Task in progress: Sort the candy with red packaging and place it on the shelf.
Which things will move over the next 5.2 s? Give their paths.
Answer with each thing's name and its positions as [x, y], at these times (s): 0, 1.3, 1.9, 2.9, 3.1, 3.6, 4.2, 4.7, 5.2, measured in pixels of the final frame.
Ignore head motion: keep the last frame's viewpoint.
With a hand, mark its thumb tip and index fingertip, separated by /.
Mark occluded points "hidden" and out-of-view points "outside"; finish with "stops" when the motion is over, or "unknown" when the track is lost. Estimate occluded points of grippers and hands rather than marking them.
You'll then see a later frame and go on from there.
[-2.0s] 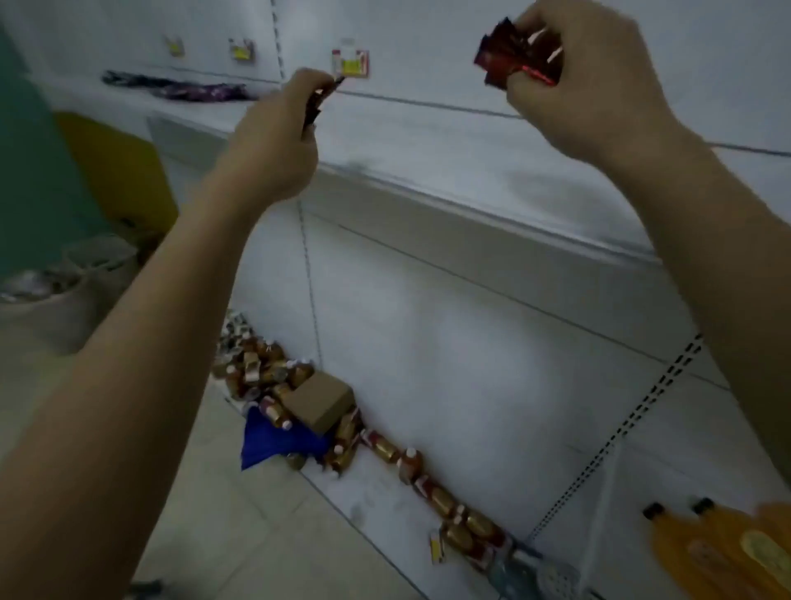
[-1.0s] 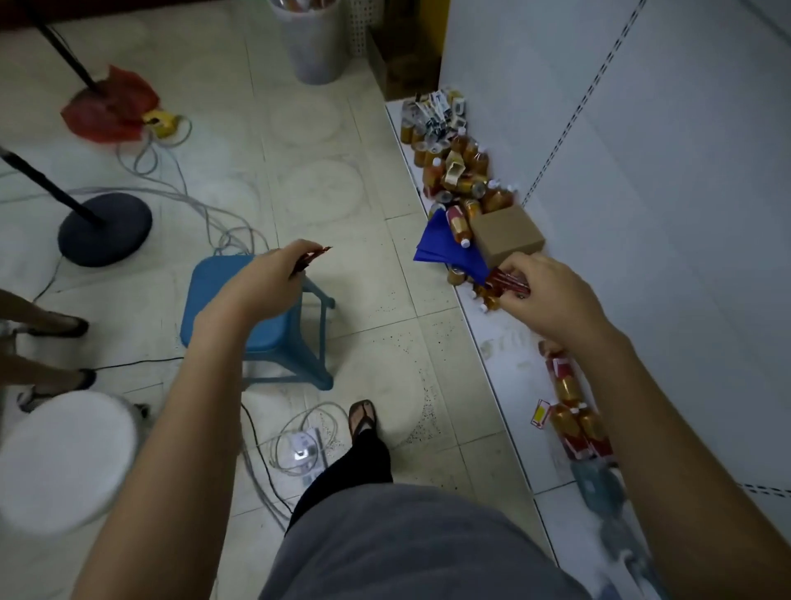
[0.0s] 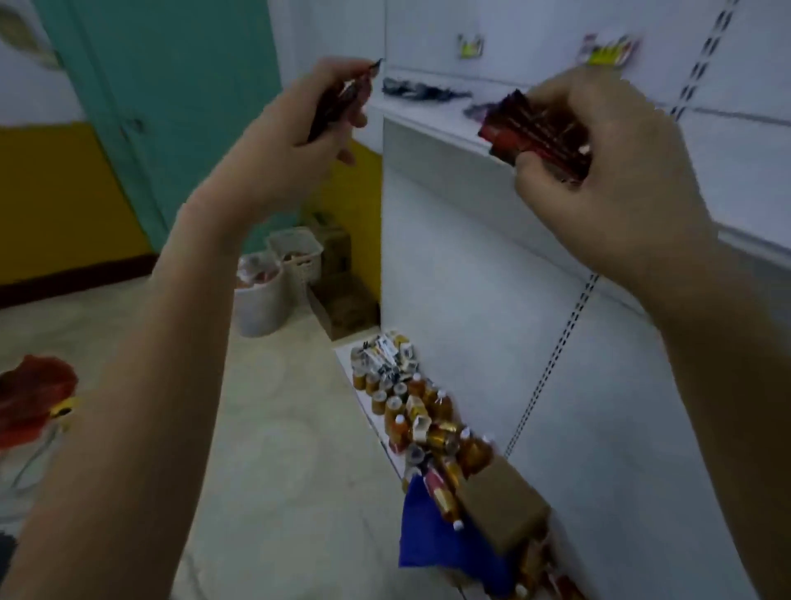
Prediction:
small bunch of red candy packets: [339, 101] outside outside hidden hidden hidden hidden hidden hidden
thick bunch of red candy packets: [534, 136] outside outside hidden hidden hidden hidden hidden hidden
red Choco candy packet: hidden hidden hidden outside [789, 150] outside outside outside outside
left hand: [344, 126]/[375, 76] outside outside outside outside outside outside outside outside
right hand: [521, 161]/[519, 112] outside outside outside outside outside outside outside outside

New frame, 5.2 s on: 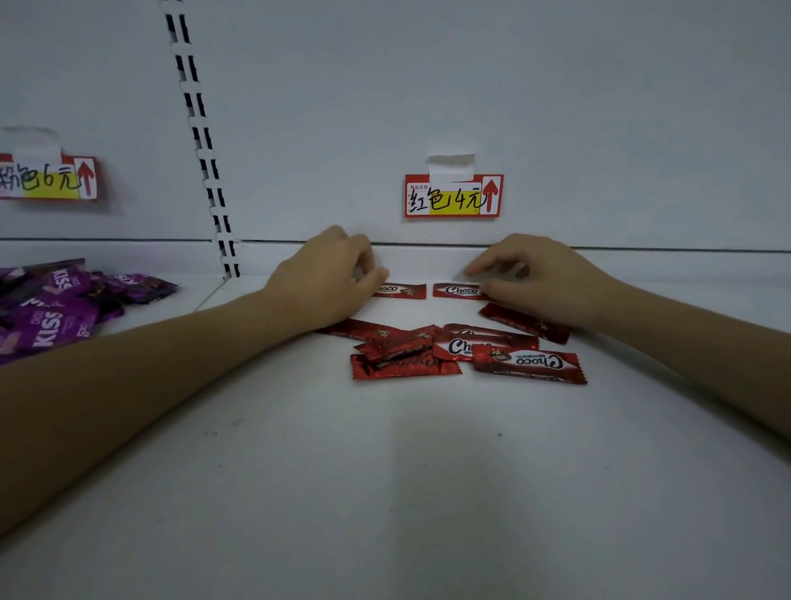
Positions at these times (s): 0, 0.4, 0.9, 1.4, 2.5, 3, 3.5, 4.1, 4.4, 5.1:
red Choco candy packet: [397, 291] [413, 283] [414, 289] stops
red Choco candy packet: [356, 329] [356, 329] [356, 329] [367, 287] [398, 298] [411, 299] [414, 300] stops
red Choco candy packet: [525, 323] [525, 323] [528, 322] [489, 262] [471, 310] [463, 296] stops
red Choco candy packet: [395, 345] [395, 345] [395, 345] [395, 345] [395, 345] [395, 345] [405, 360] [404, 324] [414, 321] [396, 312]
red Choco candy packet: [491, 335] [491, 335] [491, 335] [491, 335] [491, 335] [491, 335] [499, 339] [493, 327] [477, 322] [468, 319]
red Choco candy packet: [405, 366] [405, 366] [405, 366] [405, 366] [405, 366] [405, 366] [405, 366] [405, 366] [405, 366] [391, 375]
red Choco candy packet: [457, 349] [457, 349] [457, 349] [457, 349] [457, 349] [457, 349] [457, 349] [457, 349] [457, 349] [487, 388]
left hand: [388, 269]/[374, 275] [400, 281]/[414, 287] [402, 312]/[403, 307] [362, 302]/[351, 286] [393, 306]/[412, 308] [396, 298]/[417, 300] [406, 373]/[418, 350] [400, 321]/[411, 319] [411, 322]/[416, 317] [385, 394]/[386, 368]
right hand: [479, 285]/[463, 278] [479, 286]/[453, 287] [516, 334]/[507, 318] [506, 279]/[487, 279] [483, 313]/[468, 308] [472, 296]/[462, 292] [512, 373]/[504, 346] [490, 329]/[479, 321] [478, 329]/[467, 321] [516, 428]/[496, 385]

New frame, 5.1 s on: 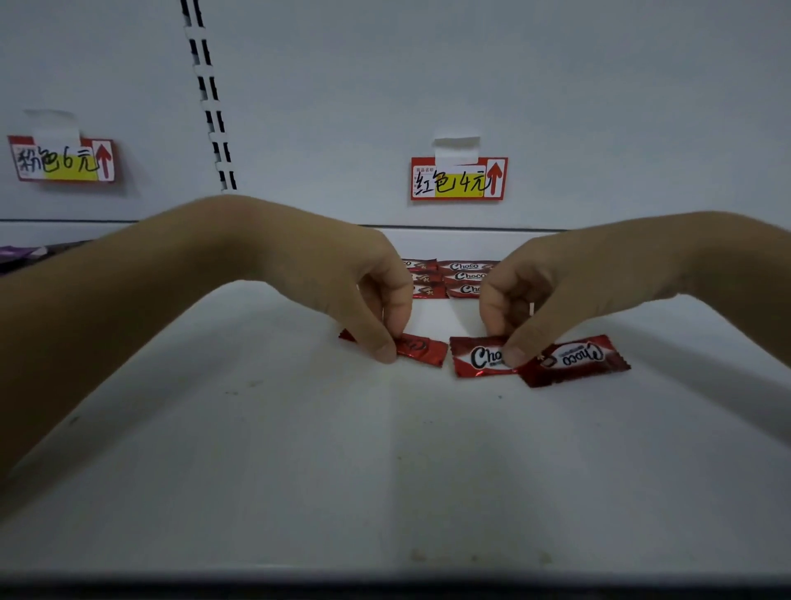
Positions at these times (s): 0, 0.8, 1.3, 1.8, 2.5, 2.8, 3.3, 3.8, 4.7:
red Choco candy packet: [398, 345] [423, 309] [418, 306] [403, 305] stops
red Choco candy packet: [489, 356] [511, 311] [504, 311] [493, 308] [493, 308] [493, 308] [503, 312] [498, 308] [496, 306]
red Choco candy packet: [573, 360] [573, 360] [573, 360] [514, 351] [430, 353] [416, 325] [419, 324] [413, 323] [412, 320]
left hand: [392, 364]/[393, 341] [421, 315]/[407, 289] [418, 312]/[425, 311] [409, 256]/[411, 262] [393, 254]/[399, 257] [389, 263]/[397, 265] [442, 326]/[470, 307] [433, 321]/[449, 311] [409, 248]/[399, 243]
right hand: [516, 393]/[498, 356] [511, 319]/[499, 307] [497, 327]/[485, 315] [489, 361]/[489, 351] [436, 375]/[411, 356] [444, 330]/[405, 326] [494, 305]/[475, 298] [485, 304]/[469, 301] [486, 256]/[462, 240]

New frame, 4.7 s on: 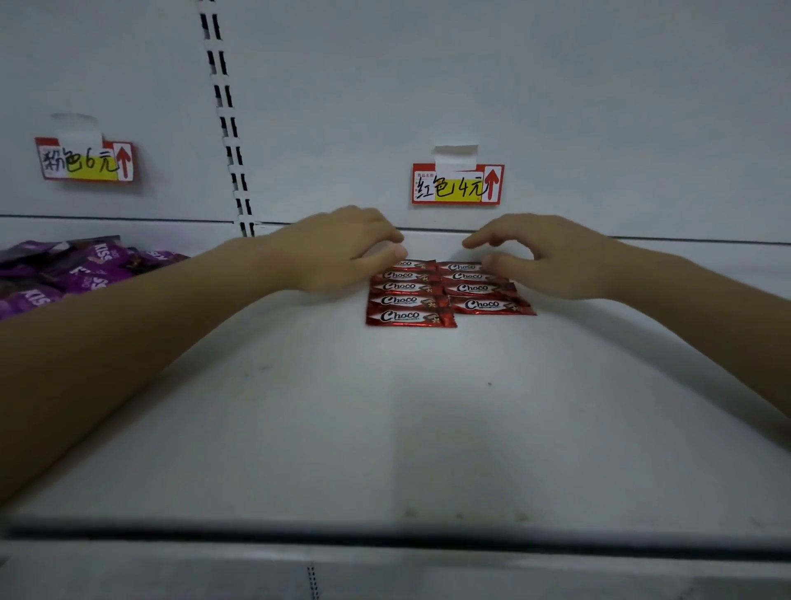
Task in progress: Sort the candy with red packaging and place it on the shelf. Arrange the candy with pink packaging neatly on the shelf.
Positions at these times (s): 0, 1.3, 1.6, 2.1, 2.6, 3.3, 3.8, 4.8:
pink KISS candy packet: hidden hidden hidden hidden hidden outside [32, 265] [38, 210]
right hand: [482, 258]/[460, 243] outside outside outside [25, 240]/[80, 224] [20, 289]/[29, 273] [65, 265]/[66, 263] [86, 217]/[81, 207]

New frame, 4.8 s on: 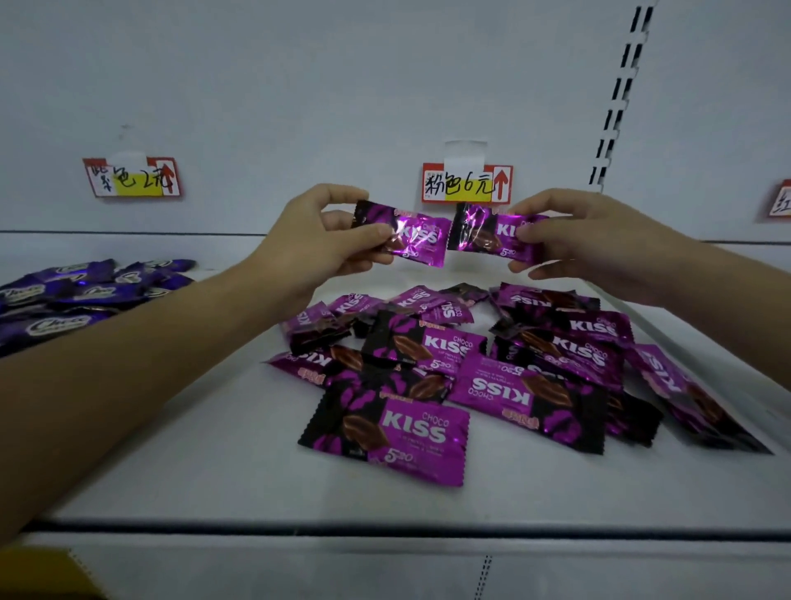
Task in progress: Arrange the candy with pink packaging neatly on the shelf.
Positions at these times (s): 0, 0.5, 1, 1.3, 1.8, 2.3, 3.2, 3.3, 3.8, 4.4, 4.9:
pink KISS candy packet: [402, 233] [389, 271] [394, 267] hidden hidden hidden hidden hidden [377, 269] stops
pink KISS candy packet: [497, 233] [463, 263] [440, 272] [443, 270] [443, 270] [445, 274] [447, 269] [446, 267] [430, 268] stops
pink KISS candy packet: [463, 293] [463, 293] [463, 293] [462, 293] [499, 259] [535, 248] [498, 274] [496, 275] hidden hidden hidden
pink KISS candy packet: [412, 301] [412, 301] [412, 301] [412, 301] [412, 301] [412, 301] [412, 301] [412, 301] [435, 312] [453, 268] [457, 267]
pink KISS candy packet: [351, 307] [351, 307] [351, 307] hidden hidden hidden hidden hidden [351, 313] [354, 289] [368, 246]
left hand: [386, 230]/[372, 201] [381, 258]/[376, 259] [393, 269]/[406, 271] [429, 274]/[432, 292] [433, 270]/[442, 282] [421, 271]/[429, 293] [430, 270]/[428, 283] [433, 277]/[434, 278] [348, 330]/[374, 303] [365, 280]/[369, 276] [351, 233]/[348, 214]
right hand: [515, 238]/[501, 228] [471, 256]/[471, 254] [455, 269]/[446, 265] [463, 302]/[443, 292] [511, 249]/[501, 258] [535, 272]/[533, 277] [508, 287]/[500, 280] [504, 286]/[495, 281] [430, 326]/[416, 313] [461, 270]/[457, 262] [460, 260]/[453, 257]

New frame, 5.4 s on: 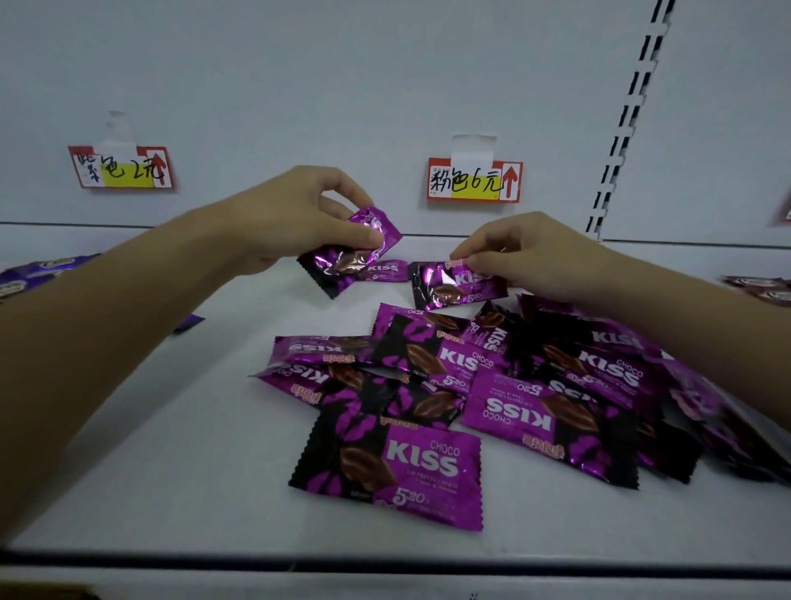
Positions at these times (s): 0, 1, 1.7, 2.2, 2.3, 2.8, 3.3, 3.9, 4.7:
pink KISS candy packet: hidden hidden [497, 274] [514, 276] stops
pink KISS candy packet: [351, 251] [377, 213] [358, 299] [358, 302] [356, 300] [366, 301] [377, 303] [363, 298] hidden
pink KISS candy packet: [574, 304] [574, 304] [574, 304] [583, 304] [599, 296] [552, 250] [538, 294] [530, 291] [539, 299]
left hand: [385, 242]/[377, 219] [368, 228]/[365, 217] [371, 283]/[349, 281] [377, 304]/[376, 299] [379, 300]/[368, 297] [423, 288]/[432, 291] [394, 299]/[441, 280] [408, 287]/[428, 281] [442, 284]/[415, 303]
right hand: [463, 262]/[447, 264] [460, 273]/[451, 280] [516, 291]/[505, 292] [590, 317]/[570, 306] [589, 313]/[588, 301] [562, 256]/[566, 246] [557, 304]/[539, 293] [557, 300]/[539, 303] [523, 299]/[502, 303]

